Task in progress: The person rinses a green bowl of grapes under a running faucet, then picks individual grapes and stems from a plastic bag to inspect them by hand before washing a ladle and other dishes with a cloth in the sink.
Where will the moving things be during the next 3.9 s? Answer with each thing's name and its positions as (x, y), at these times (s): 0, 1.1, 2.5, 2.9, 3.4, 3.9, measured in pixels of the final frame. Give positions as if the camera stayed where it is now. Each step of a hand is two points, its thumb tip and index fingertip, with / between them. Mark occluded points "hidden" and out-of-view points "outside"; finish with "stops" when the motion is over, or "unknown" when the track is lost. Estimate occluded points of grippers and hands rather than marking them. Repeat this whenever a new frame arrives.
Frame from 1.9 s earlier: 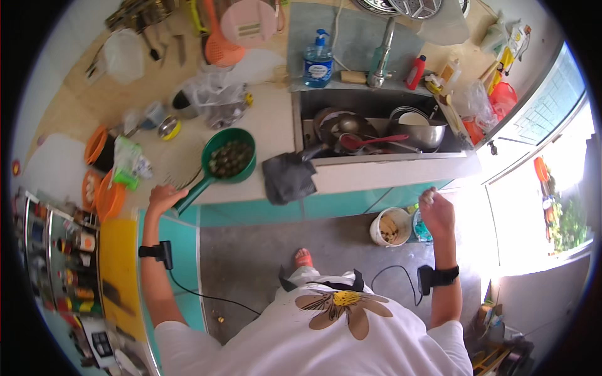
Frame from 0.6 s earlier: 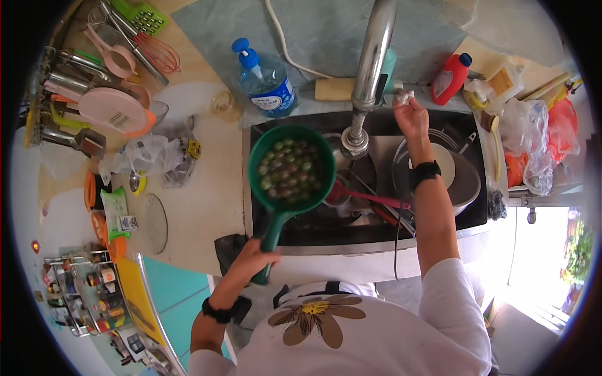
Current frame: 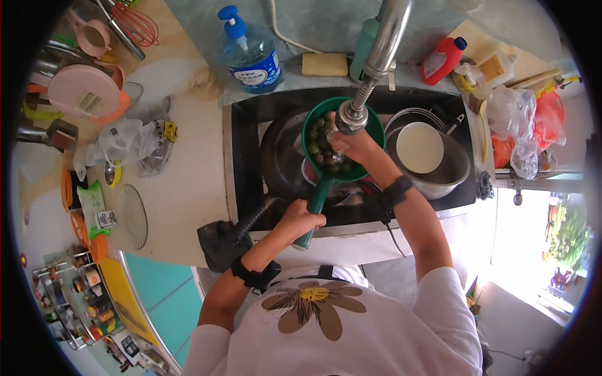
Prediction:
right hand: (331, 126)/(330, 126) (332, 156)/(323, 135) (319, 152)/(319, 128) (333, 157)/(334, 135) (329, 161)/(322, 144) (330, 161)/(316, 143)

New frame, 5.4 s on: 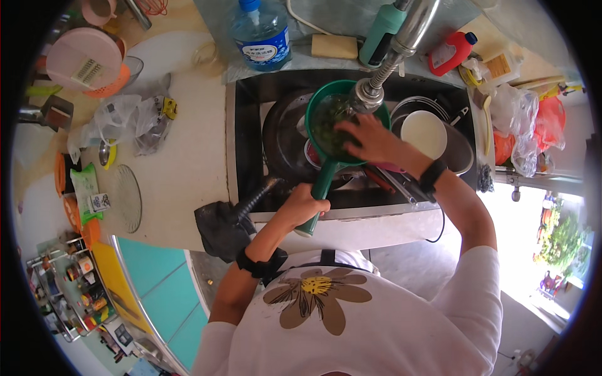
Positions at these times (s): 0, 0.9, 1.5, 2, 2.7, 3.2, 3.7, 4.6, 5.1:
green plastic scoop bowl with handle: (346, 124) (351, 125) (352, 130) (350, 136) (348, 131) (349, 131) (337, 128) (340, 130) (243, 161)
left hand: (330, 207)/(324, 208) (330, 209)/(325, 210) (332, 213)/(327, 214) (335, 217)/(327, 221) (329, 215)/(324, 217) (329, 216)/(322, 218) (325, 211)/(319, 215) (331, 217)/(326, 219) (255, 252)/(253, 254)
right hand: (349, 144)/(339, 128) (338, 124)/(336, 102) (350, 113)/(352, 99) (342, 119)/(339, 119) (338, 158)/(322, 139) (333, 142)/(318, 124) (380, 125)/(359, 112) (422, 72)/(416, 66) (398, 123)/(386, 119)

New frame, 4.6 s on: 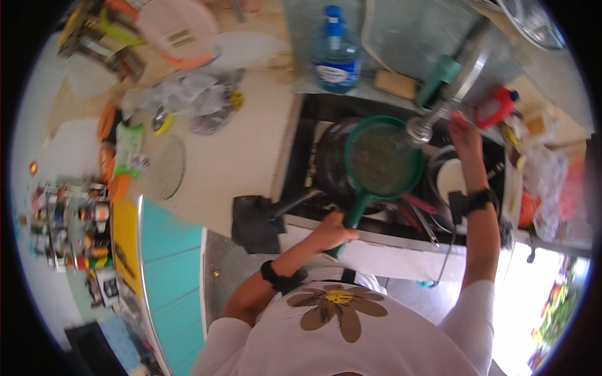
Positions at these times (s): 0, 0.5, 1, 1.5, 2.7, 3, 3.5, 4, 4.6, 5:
green plastic scoop bowl with handle: (383, 159) (302, 164) (227, 170) (224, 168) (202, 165) (203, 137) (194, 126) stops
clear plastic bag of grapes: (199, 100) (199, 100) (199, 100) (199, 100) (243, 116) (228, 136) (222, 168) (232, 157) (240, 152) (257, 155)
left hand: (357, 235)/(352, 236) (280, 250)/(277, 251) (214, 241)/(213, 244) (203, 235)/(204, 235) (194, 228)/(198, 229) (195, 194)/(197, 200) (175, 173)/(167, 171) (229, 180)/(217, 176) (224, 179)/(214, 176) (215, 169)/(218, 164)
right hand: (462, 121)/(457, 114) (434, 164)/(424, 159) (307, 181)/(302, 175) (233, 150)/(230, 143) (290, 125)/(287, 120) (268, 177)/(261, 169) (225, 226)/(212, 209) (256, 190)/(257, 171) (284, 130)/(303, 109) (312, 135)/(320, 120)

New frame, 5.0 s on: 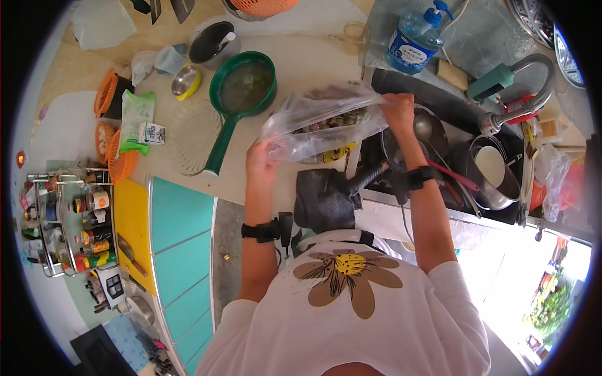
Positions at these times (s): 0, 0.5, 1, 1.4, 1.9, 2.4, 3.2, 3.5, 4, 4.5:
clear plastic bag of grapes: (325, 124) (321, 143) (321, 149) (320, 149) (322, 148) (327, 148) stops
left hand: (271, 138)/(272, 134) (247, 153)/(258, 150) (256, 177)/(268, 174) (327, 169)/(328, 160) (313, 154)/(309, 149) (316, 134)/(308, 132) (302, 128)/(307, 132) (294, 120)/(303, 128) (309, 122)/(315, 133) (301, 126)/(311, 131)
right hand: (376, 109)/(382, 95) (380, 111)/(373, 113) (371, 146)/(373, 124) (343, 197)/(344, 192) (347, 190)/(347, 186) (346, 155)/(346, 141) (341, 153)/(339, 144) (366, 140)/(356, 132) (334, 139)/(336, 117) (349, 132)/(334, 122)

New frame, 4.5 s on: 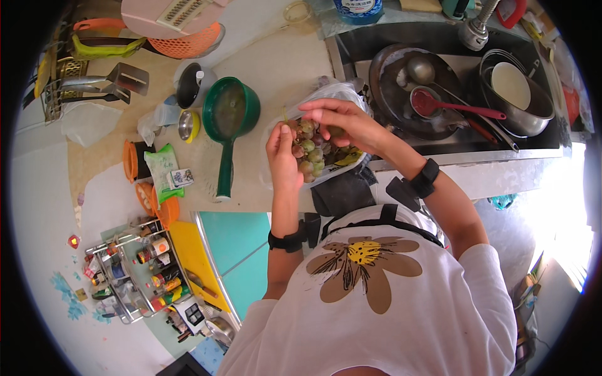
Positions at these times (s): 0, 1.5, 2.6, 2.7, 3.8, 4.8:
bunch of grapes: (309, 147) (299, 153) (294, 153) (291, 155) (290, 157) (284, 149)
left hand: (280, 126)/(292, 126) (266, 135)/(271, 143) (265, 143)/(269, 149) (266, 141)/(271, 148) (267, 145)/(269, 148) (257, 135)/(262, 140)
right hand: (320, 114)/(306, 110) (328, 117)/(314, 118) (327, 114)/(317, 114) (326, 102)/(315, 103) (315, 137)/(305, 125) (310, 135)/(306, 126)

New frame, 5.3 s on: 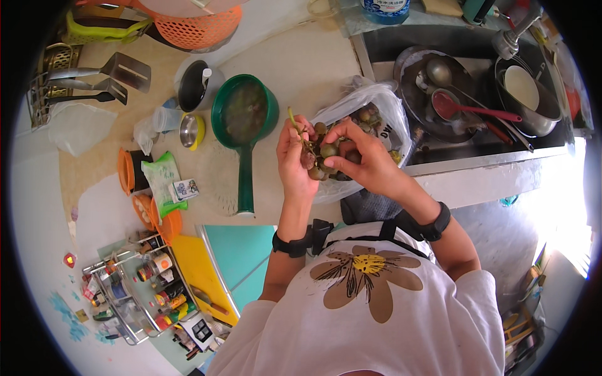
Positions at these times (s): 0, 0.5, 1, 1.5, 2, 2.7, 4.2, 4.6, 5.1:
bunch of grapes: (321, 153) (331, 153) (325, 154) (330, 160) (324, 160) (320, 154) (333, 140) stops
left hand: (294, 129)/(303, 136) (300, 128)/(311, 135) (292, 127)/(300, 139) (307, 130)/(308, 138) (295, 131)/(294, 139) (281, 122)/(285, 131) (302, 112)/(299, 119) (292, 115)/(294, 122) (280, 122)/(292, 127)
right hand: (331, 163)/(326, 142) (338, 158)/(341, 142) (361, 143)/(357, 133) (336, 139)/(338, 133) (386, 110)/(362, 128) (428, 139)/(432, 129) (348, 150)/(348, 142) (352, 153)/(352, 146) (355, 142)/(354, 141)

